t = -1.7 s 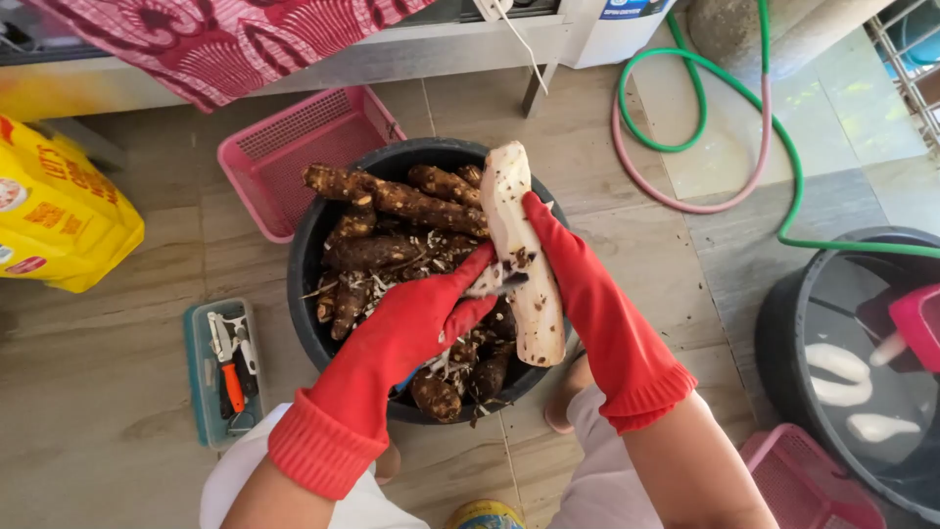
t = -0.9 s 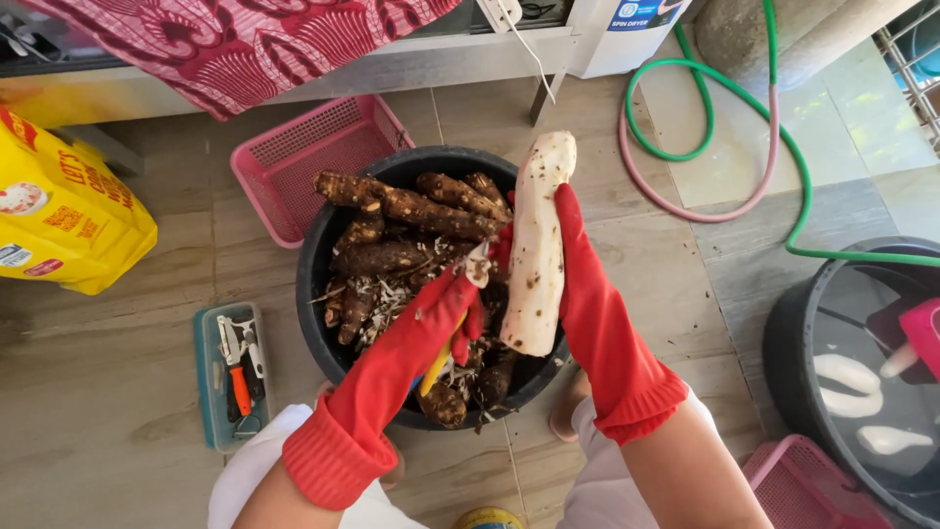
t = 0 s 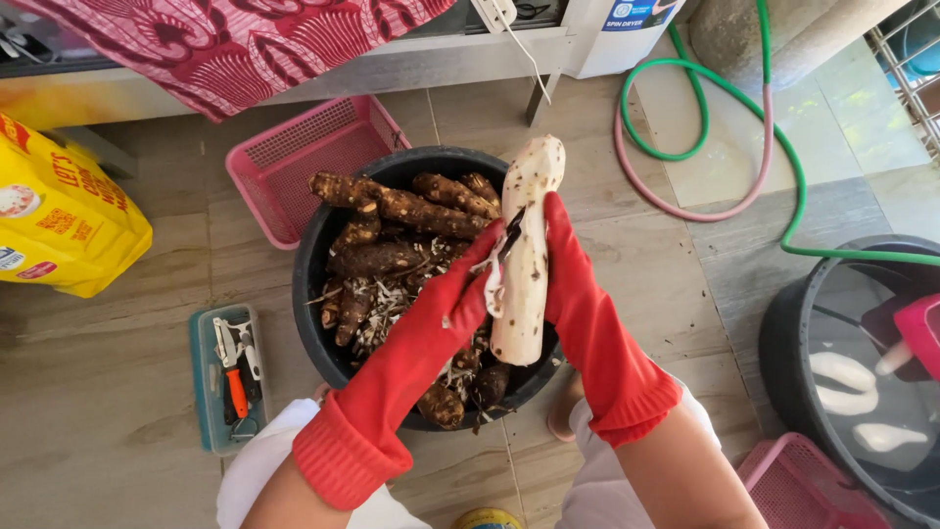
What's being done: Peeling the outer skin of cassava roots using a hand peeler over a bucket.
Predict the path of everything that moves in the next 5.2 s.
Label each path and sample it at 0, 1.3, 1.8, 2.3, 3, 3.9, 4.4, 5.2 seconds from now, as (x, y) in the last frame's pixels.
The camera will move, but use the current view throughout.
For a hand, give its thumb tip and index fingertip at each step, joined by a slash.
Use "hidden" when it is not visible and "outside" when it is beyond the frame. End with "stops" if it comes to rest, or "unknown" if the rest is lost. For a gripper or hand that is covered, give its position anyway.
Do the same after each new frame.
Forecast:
peeled white cassava root: (526, 251) (528, 250) (523, 249) (525, 245) (522, 247) (481, 294) (475, 299) (489, 287)
yellow-handled peeler: (491, 264) (486, 298) (479, 304) (475, 300) (454, 290) (433, 259) (403, 237) (445, 251)
left hand: (488, 274)/(502, 214) (485, 318)/(490, 261) (475, 324)/(483, 274) (475, 321)/(489, 282) (459, 261)/(472, 323) (440, 274)/(431, 223) (417, 247)/(406, 202) (460, 245)/(448, 216)
right hand: (568, 198)/(509, 199) (522, 200)/(532, 193) (526, 197)/(528, 194) (532, 195)/(538, 189) (536, 203)/(529, 209) (430, 316)/(466, 213) (429, 317)/(456, 229) (461, 280)/(466, 235)

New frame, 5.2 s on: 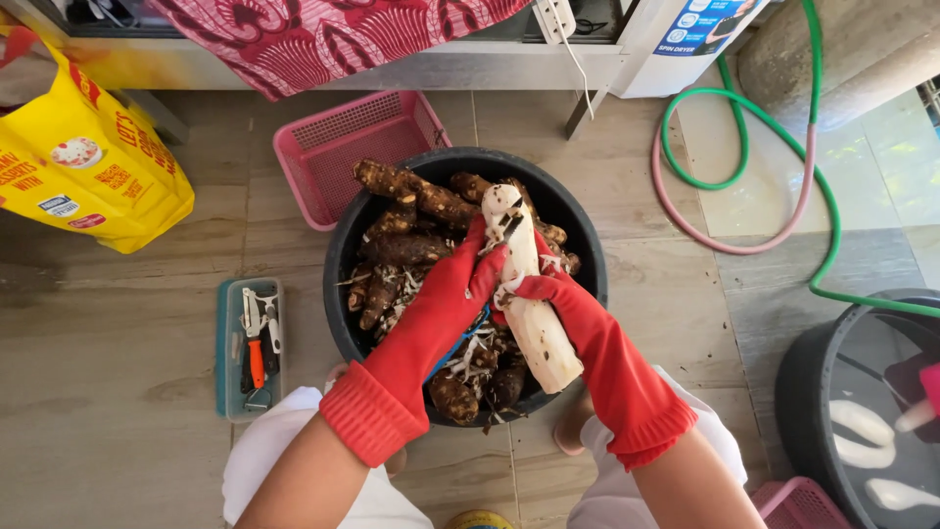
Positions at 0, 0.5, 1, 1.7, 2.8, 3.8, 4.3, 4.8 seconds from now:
peeled white cassava root: (529, 288) (533, 294) (550, 280) (529, 272) (546, 246) (527, 265) stops
yellow-handled peeler: (491, 247) (483, 247) (498, 275) (462, 275) (506, 295) (492, 273) (501, 261) (494, 257)
left hand: (510, 242)/(495, 215) (492, 269)/(482, 216) (501, 295)/(511, 246) (480, 235)/(470, 225) (524, 315)/(519, 263) (501, 290)/(498, 248) (504, 277)/(501, 233) (501, 274)/(497, 235)
right hand: (505, 277)/(510, 235) (525, 286)/(512, 252) (553, 267)/(520, 270) (534, 234)/(529, 225) (553, 210)/(527, 243) (496, 304)/(529, 205) (491, 288)/(531, 205) (479, 291)/(521, 211)

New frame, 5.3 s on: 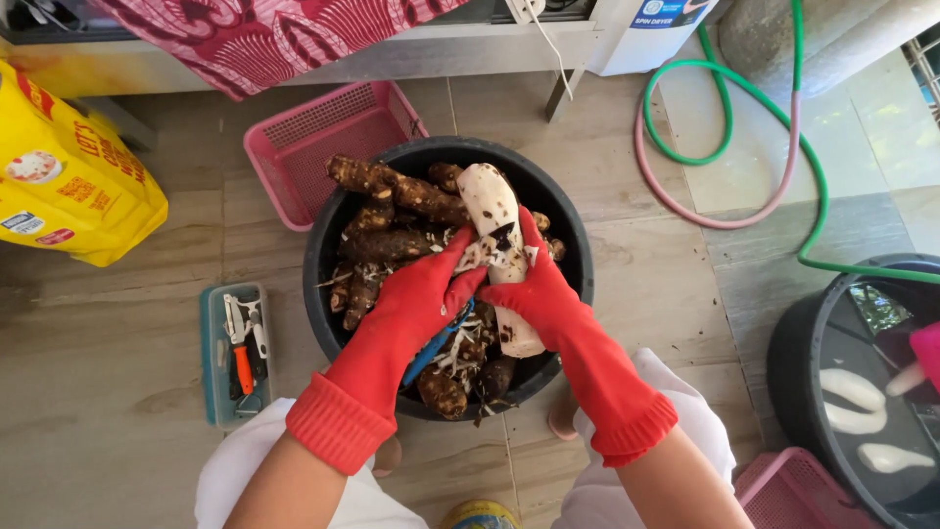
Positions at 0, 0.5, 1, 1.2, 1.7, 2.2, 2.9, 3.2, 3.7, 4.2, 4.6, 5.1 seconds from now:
peeled white cassava root: (505, 262) (498, 264) (489, 277) (500, 286) (504, 294) (502, 289) (489, 292) (505, 284) (504, 267) (506, 265) (509, 255) (508, 257)
yellow-handled peeler: (470, 259) (460, 253) (414, 251) (451, 229) (440, 243) (445, 262) (429, 217) (434, 260) (436, 258) (437, 242) (458, 275) (452, 252)
left hand: (482, 273)/(472, 229) (468, 265)/(460, 224) (418, 192)/(454, 253) (457, 248)/(461, 201) (455, 262)/(441, 195) (465, 284)/(442, 213) (433, 224)/(432, 200) (459, 274)/(451, 201) (446, 273)/(439, 209) (436, 249)/(444, 219) (474, 286)/(445, 217) (464, 265)/(430, 209)
right hand: (452, 293)/(506, 197) (447, 298)/(499, 205) (463, 284)/(495, 229) (472, 299)/(488, 238) (496, 293)/(477, 269) (461, 317)/(486, 235) (470, 328)/(485, 245) (482, 328)/(490, 240) (490, 301)/(497, 221) (505, 278)/(489, 227) (507, 279)/(504, 209) (516, 284)/(503, 214)

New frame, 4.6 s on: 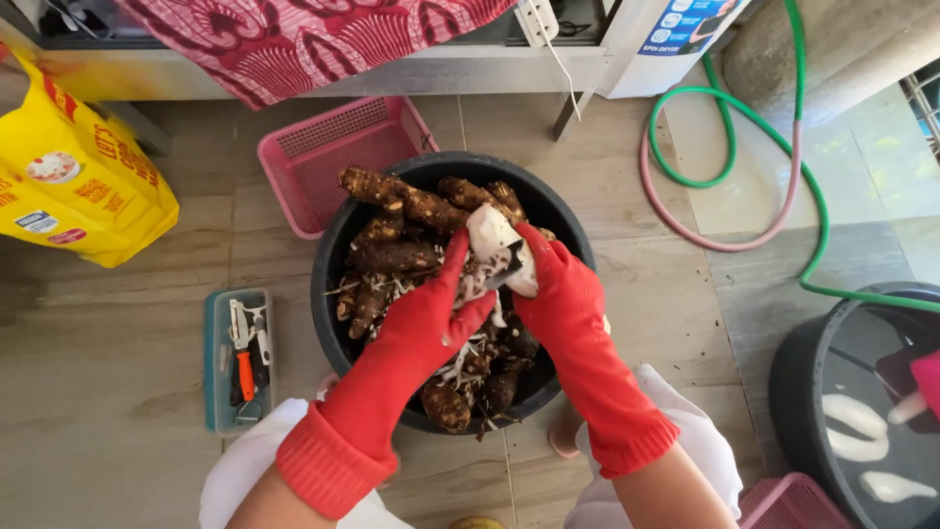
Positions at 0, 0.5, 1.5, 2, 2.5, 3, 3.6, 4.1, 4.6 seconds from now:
peeled white cassava root: (523, 270) (521, 272) (466, 264) (512, 317) (512, 324) stops
yellow-handled peeler: (474, 288) (468, 265) (364, 268) (457, 261) (461, 280) (445, 246) (453, 257) (456, 276) (447, 240)
left hand: (491, 299)/(464, 231) (480, 279)/(448, 222) (357, 219)/(379, 242) (468, 280)/(452, 223) (478, 298)/(460, 221) (469, 275)/(462, 228) (463, 274)/(463, 226) (478, 299)/(474, 227) (456, 249)/(455, 230)
right hand: (520, 293)/(520, 225) (527, 299)/(518, 230) (552, 254)/(521, 243) (483, 320)/(495, 257) (465, 323)/(494, 249) (466, 327)/(494, 255) (473, 331)/(495, 261) (472, 331)/(499, 254) (471, 323)/(500, 254)

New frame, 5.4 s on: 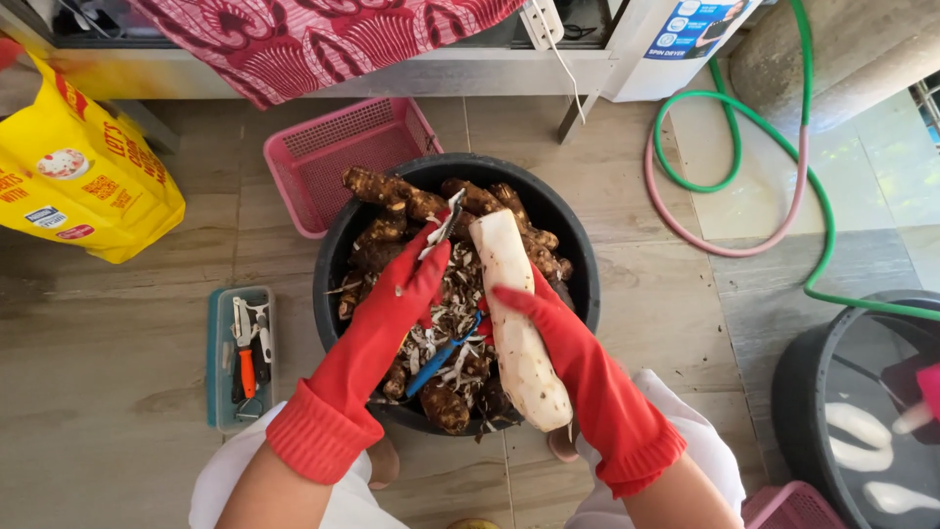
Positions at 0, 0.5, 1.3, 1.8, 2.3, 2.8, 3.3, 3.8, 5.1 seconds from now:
peeled white cassava root: (517, 319) (510, 329) (506, 335) (513, 341) (489, 351) (523, 312) (529, 307) (521, 307) (516, 305)
yellow-handled peeler: (432, 247) (466, 290) (441, 240) (441, 240) (431, 277) (472, 324) (490, 298) (478, 294) (466, 275)
left hand: (440, 249)/(439, 235) (480, 316)/(471, 248) (463, 275)/(465, 229) (457, 254)/(442, 210) (471, 251)/(458, 226) (503, 334)/(490, 306) (502, 313)/(493, 272) (497, 310)/(485, 271) (481, 302)/(479, 260)
right hand: (491, 291)/(509, 254) (511, 247)/(469, 277) (536, 269)/(487, 315) (530, 271)/(484, 308) (512, 282)/(462, 322) (543, 248)/(508, 291) (542, 243)/(505, 294) (538, 244)/(498, 292) (527, 251)/(494, 298)

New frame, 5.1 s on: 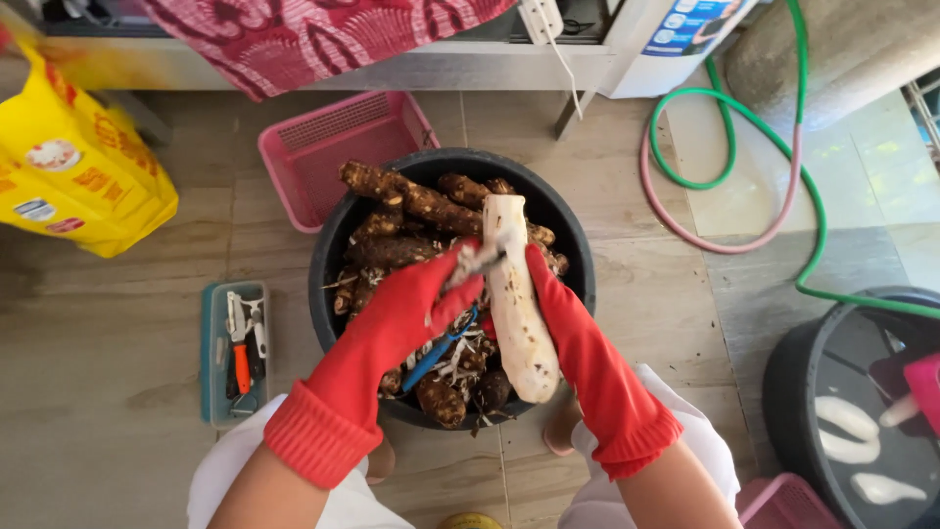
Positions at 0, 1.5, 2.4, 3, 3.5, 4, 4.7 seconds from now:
peeled white cassava root: (517, 298) (521, 265) (771, 269) (751, 522) outside stops
yellow-handled peeler: (466, 269) hidden (469, 318) (470, 337) (449, 341) (420, 332) (420, 332)
blue-handled peeler: (438, 353) (438, 353) (438, 353) (438, 353) (438, 353) (443, 381) (380, 353)
left hand: (481, 296)/(479, 254) (445, 327)/(431, 316) (469, 324)/(457, 294) (462, 350)/(453, 323) (448, 378)/(438, 357) (434, 364)/(416, 338) (404, 327)/(391, 322)
right hand: (528, 246)/(493, 292) (515, 270)/(496, 274) (797, 252)/(688, 214) (782, 512)/(760, 502) (786, 503)/(773, 508) (768, 260)/(763, 227) (468, 385)/(486, 353)

